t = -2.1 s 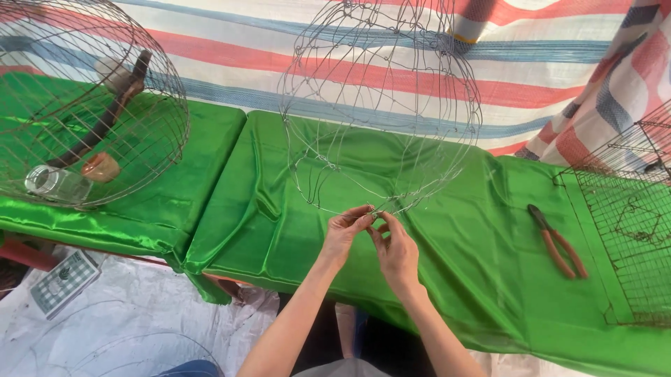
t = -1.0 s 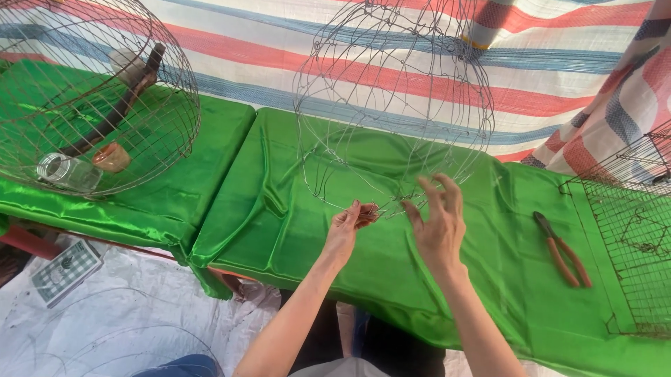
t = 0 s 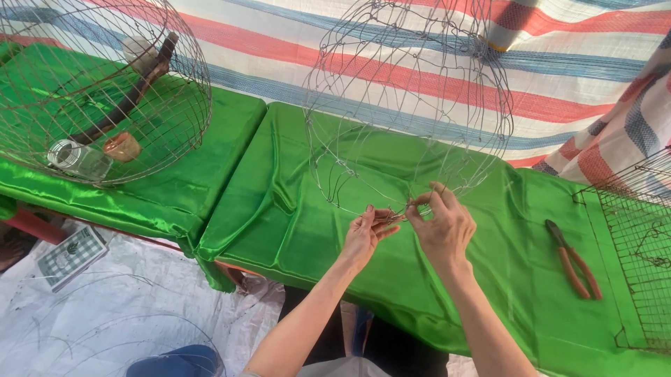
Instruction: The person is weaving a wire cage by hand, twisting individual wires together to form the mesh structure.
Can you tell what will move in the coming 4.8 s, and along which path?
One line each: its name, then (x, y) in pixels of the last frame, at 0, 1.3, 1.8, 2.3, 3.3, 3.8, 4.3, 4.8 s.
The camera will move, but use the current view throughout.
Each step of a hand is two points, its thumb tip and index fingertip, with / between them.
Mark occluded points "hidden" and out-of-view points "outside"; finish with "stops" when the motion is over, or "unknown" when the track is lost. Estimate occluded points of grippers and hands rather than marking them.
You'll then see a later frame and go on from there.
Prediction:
unfinished silver wire cage: (409, 102) (405, 103) (412, 101) (417, 84) (419, 77) (416, 67) stops
left hand: (371, 207)/(390, 212) (366, 186)/(345, 166) (349, 211)/(336, 203) (387, 192)/(406, 189) (369, 183)/(392, 182) (381, 178)/(403, 166) (383, 178)/(406, 167) (380, 184)/(410, 184)
right hand: (415, 206)/(419, 206) (413, 211)/(418, 210) (413, 207)/(419, 207) (425, 176)/(431, 175) (458, 173)/(452, 160) (429, 167)/(439, 161) (436, 160)/(444, 155) (433, 166)/(443, 161)

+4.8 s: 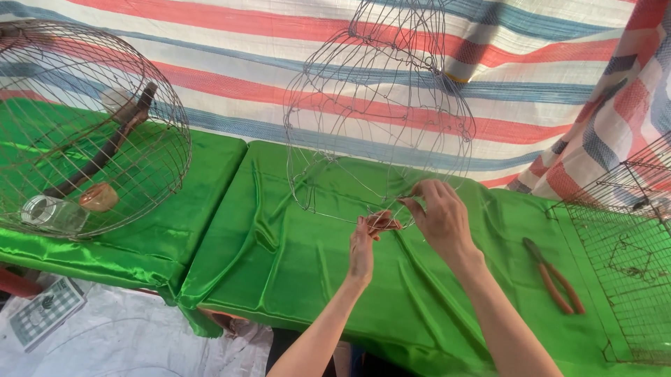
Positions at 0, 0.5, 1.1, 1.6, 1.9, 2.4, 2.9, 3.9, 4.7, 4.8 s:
left hand: (359, 219)/(388, 216) (363, 218)/(391, 222) (362, 220)/(390, 223) (362, 221)/(388, 225) (358, 222)/(388, 222) (350, 226)/(381, 226) (348, 228)/(379, 229) stops
right hand: (408, 199)/(417, 194) (409, 198)/(418, 185) (406, 204)/(435, 164) (404, 200)/(431, 164) (424, 216)/(451, 172) (451, 222)/(453, 212) (448, 218)/(443, 199) (452, 208)/(443, 198) (441, 220)/(440, 199) (439, 225)/(444, 201)

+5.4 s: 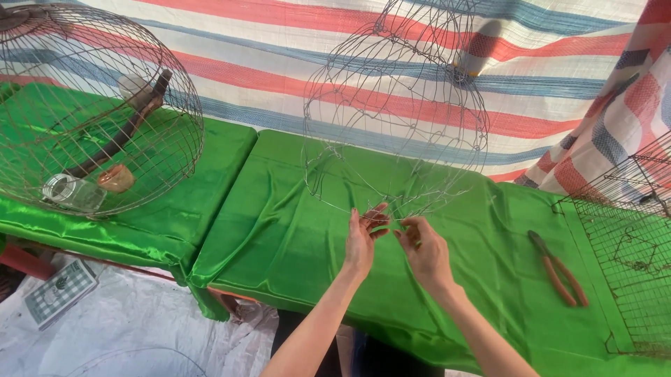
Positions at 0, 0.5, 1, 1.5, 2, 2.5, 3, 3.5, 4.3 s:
left hand: (355, 212)/(384, 206) (361, 214)/(385, 209) (363, 214)/(384, 214) (374, 226)/(377, 217) (373, 224)/(372, 213) (368, 226)/(370, 215) (369, 229)/(371, 215) (369, 226)/(376, 219) (369, 225)/(375, 220)
right hand: (399, 235)/(403, 226) (381, 216)/(379, 210) (387, 212)/(382, 213) (390, 211)/(385, 210) (392, 213)/(387, 209) (410, 228)/(400, 220) (408, 235)/(403, 227) (385, 225)/(401, 221) (388, 228)/(398, 224)

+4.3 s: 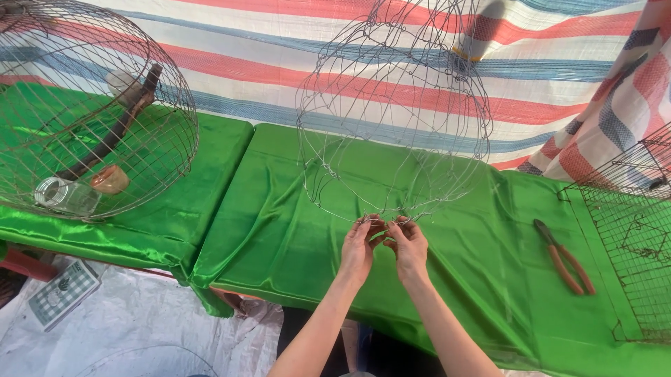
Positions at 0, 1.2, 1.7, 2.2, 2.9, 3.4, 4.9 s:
right hand: (390, 223)/(400, 218) (393, 220)/(406, 218) (393, 219)/(406, 218) (395, 219)/(408, 215) (388, 241)/(391, 233) (378, 234)/(381, 223) (384, 233)/(391, 237)

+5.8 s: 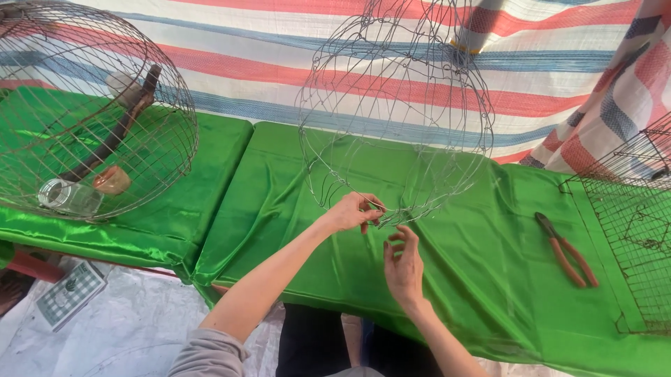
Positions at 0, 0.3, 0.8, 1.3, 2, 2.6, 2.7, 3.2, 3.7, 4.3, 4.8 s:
left hand: (380, 216)/(385, 208) (376, 211)/(386, 202) (376, 205)/(386, 195) (369, 209)/(385, 191) (367, 221)/(386, 197) (361, 216)/(380, 204) (359, 217)/(380, 204) (359, 214)/(379, 206) (352, 218)/(367, 212) (352, 229)/(363, 226) (372, 206)/(375, 196)
right hand: (388, 243)/(397, 226) (389, 226)/(385, 218) (388, 216)/(386, 211) stops

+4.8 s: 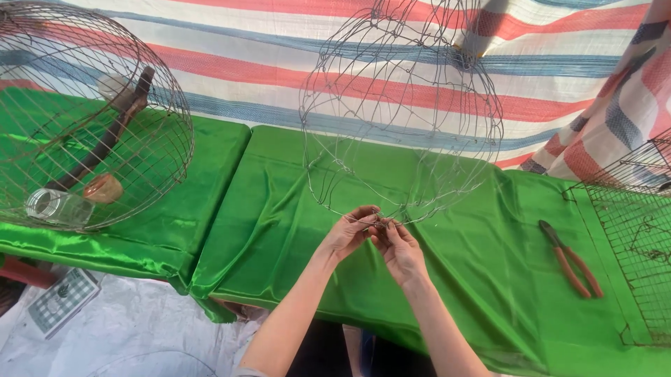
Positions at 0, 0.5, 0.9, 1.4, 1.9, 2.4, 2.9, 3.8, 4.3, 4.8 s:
unfinished silver wire cage: (401, 104) (402, 105) (401, 106) (401, 107) (401, 107) (399, 107) (401, 107) (398, 110) (395, 127) (399, 133)
left hand: (376, 217)/(379, 206) (371, 220)/(377, 208) (371, 222)/(372, 211) (373, 222)/(380, 218) (372, 225)/(380, 216) (372, 225)/(377, 216) (373, 221)/(375, 211) (367, 230)/(376, 225) (366, 247)/(375, 250) (297, 205)/(288, 188)
right hand: (391, 226)/(388, 219) (391, 225)/(388, 219) (390, 228)/(388, 221) (390, 229)/(386, 223) (389, 230)/(385, 223) (391, 241)/(393, 234) (385, 241)/(384, 229) (424, 229)/(418, 222) (432, 246)/(435, 238) (525, 184)/(537, 168)

